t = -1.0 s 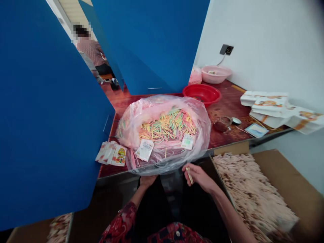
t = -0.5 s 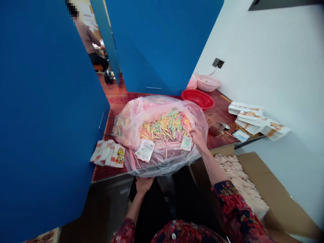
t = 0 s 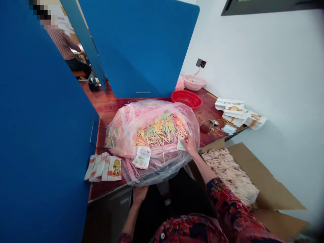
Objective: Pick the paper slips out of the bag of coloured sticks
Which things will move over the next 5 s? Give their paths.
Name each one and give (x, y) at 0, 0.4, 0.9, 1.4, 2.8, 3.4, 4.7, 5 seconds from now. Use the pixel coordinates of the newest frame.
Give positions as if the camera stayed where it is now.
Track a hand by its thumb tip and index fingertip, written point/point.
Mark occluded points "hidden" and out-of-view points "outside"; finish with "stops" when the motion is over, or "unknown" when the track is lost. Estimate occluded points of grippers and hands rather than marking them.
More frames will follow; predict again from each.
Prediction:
small white packet with green sticks: (181, 144) (181, 144) (180, 148) (160, 159) (154, 162) (164, 163) (156, 156) (170, 158)
right hand: (182, 140)/(183, 140) (183, 140)/(184, 138) (179, 146)/(178, 141) (183, 146)/(181, 145) (173, 145)/(169, 146) (175, 157)/(172, 152) (175, 164)/(172, 164) (174, 154)/(174, 155)

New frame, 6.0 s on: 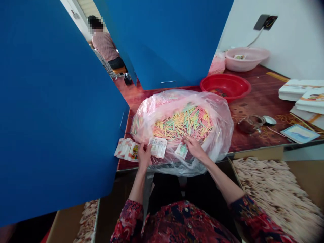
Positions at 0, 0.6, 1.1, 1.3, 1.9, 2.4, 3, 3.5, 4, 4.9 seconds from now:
small white packet with orange sticks: hidden hidden (152, 147) (157, 144) (167, 144) (175, 146) (176, 146) (181, 150) (182, 153) (184, 153)
bunch of orange sticks: hidden hidden (170, 126) (177, 129) (195, 131) (195, 134) (208, 134) (206, 139) (201, 140) (188, 144)
left hand: (150, 145)/(149, 147) (150, 149)/(150, 152) (149, 145)/(150, 145) (155, 142)/(155, 143) (166, 142)/(165, 141) (175, 144)/(171, 142) (176, 144)/(173, 143) (182, 148)/(180, 145) (182, 150)/(181, 150) (181, 151)/(183, 150)
right hand: (184, 140)/(181, 142) (161, 134)/(162, 132) (168, 127)/(169, 130) (172, 127)/(177, 129) (192, 128)/(193, 127) (197, 137)/(194, 129) (205, 132)/(207, 130) (204, 135)/(203, 135) (182, 147)/(188, 149) (190, 133)/(189, 134)

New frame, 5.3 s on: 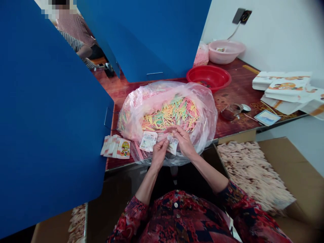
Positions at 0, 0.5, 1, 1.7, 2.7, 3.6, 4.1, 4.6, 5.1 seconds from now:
small white packet with orange sticks: (172, 144) (164, 140) (165, 140) (169, 142) (168, 139) (172, 140) (174, 140) stops
small white packet with green sticks: hidden hidden hidden hidden hidden (148, 141) (158, 142) (167, 138) (167, 138)
left hand: (170, 140)/(172, 139) (160, 138)/(160, 136) (163, 138)/(162, 136) (165, 139)/(165, 136) (165, 138)/(164, 137) (145, 140)/(142, 141) (157, 139)/(157, 140) (166, 135)/(165, 137) (166, 133)/(166, 137)
right hand: (172, 130)/(167, 129) (182, 128)/(178, 126) (186, 122)/(185, 123) (169, 128)/(169, 124) (168, 133)/(167, 133) (174, 133)/(172, 130) (159, 134)/(163, 138) (168, 131)/(169, 134) (172, 127)/(172, 130)

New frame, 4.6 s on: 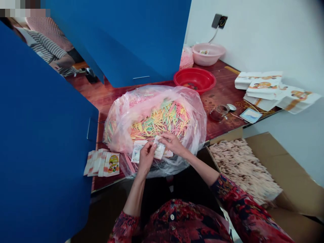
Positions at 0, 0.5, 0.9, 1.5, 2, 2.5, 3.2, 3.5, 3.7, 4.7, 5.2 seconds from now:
small white packet with green sticks: (159, 148) (159, 147) (156, 145) (153, 147) (157, 147) (162, 147) (164, 149) (161, 148) (161, 146) (162, 142) (163, 141)
bunch of green sticks: hidden hidden (174, 118) (177, 113) (173, 125) (166, 133) (164, 140) hidden hidden hidden hidden
left hand: (157, 145)/(157, 147) (157, 143)/(157, 147) (153, 143)/(154, 146) (149, 145)/(151, 149) (153, 144)/(155, 147) (159, 145)/(160, 143) (161, 146)/(163, 144) (157, 146)/(159, 145) (156, 145)/(158, 144) unknown
right hand: (159, 140)/(160, 143) (163, 135)/(164, 138) (178, 118)/(173, 118) (178, 112)/(176, 114) (173, 125)/(173, 126) (165, 129)/(167, 128) (162, 138)/(162, 138) (161, 137)/(155, 137) (162, 136)/(157, 131) (188, 122)/(184, 127) (168, 144)/(166, 144)

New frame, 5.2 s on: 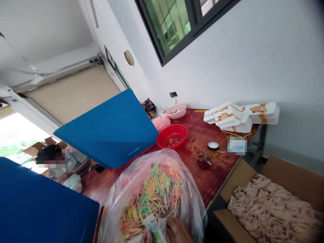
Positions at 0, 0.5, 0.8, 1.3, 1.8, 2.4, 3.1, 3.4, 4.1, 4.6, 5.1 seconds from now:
small white packet with green sticks: (154, 229) (153, 229) (157, 238) outside outside outside outside stops
right hand: (164, 232)/(163, 231) (171, 204)/(172, 208) (166, 199)/(164, 196) outside (164, 226)/(161, 225) (169, 225)/(163, 220) outside/(141, 242) (146, 241)/outside (150, 242)/outside (153, 227)/(160, 235) (169, 182)/(168, 186)

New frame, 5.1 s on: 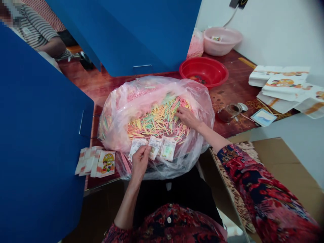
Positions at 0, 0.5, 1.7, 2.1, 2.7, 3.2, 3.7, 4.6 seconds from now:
small white printed packet: (154, 147) (153, 149) (178, 150) (173, 149) (167, 146) (159, 145) (161, 144) (166, 150)
bunch of green sticks: (176, 117) (177, 115) (168, 134) (163, 135) (174, 125) (175, 119) (180, 123) (169, 134)
left hand: (150, 147)/(153, 149) (149, 148)/(151, 150) (177, 147)/(174, 151) (173, 147)/(172, 151) (165, 147)/(166, 148) (156, 146)/(157, 146) (157, 146)/(160, 145) (160, 150)/(164, 148)
right hand: (180, 115)/(175, 118) (180, 114)/(176, 118) (166, 138)/(168, 137) (168, 137)/(163, 133) (169, 118)/(172, 121) (172, 116)/(172, 120) (178, 116)/(180, 116) (167, 128)/(165, 131)

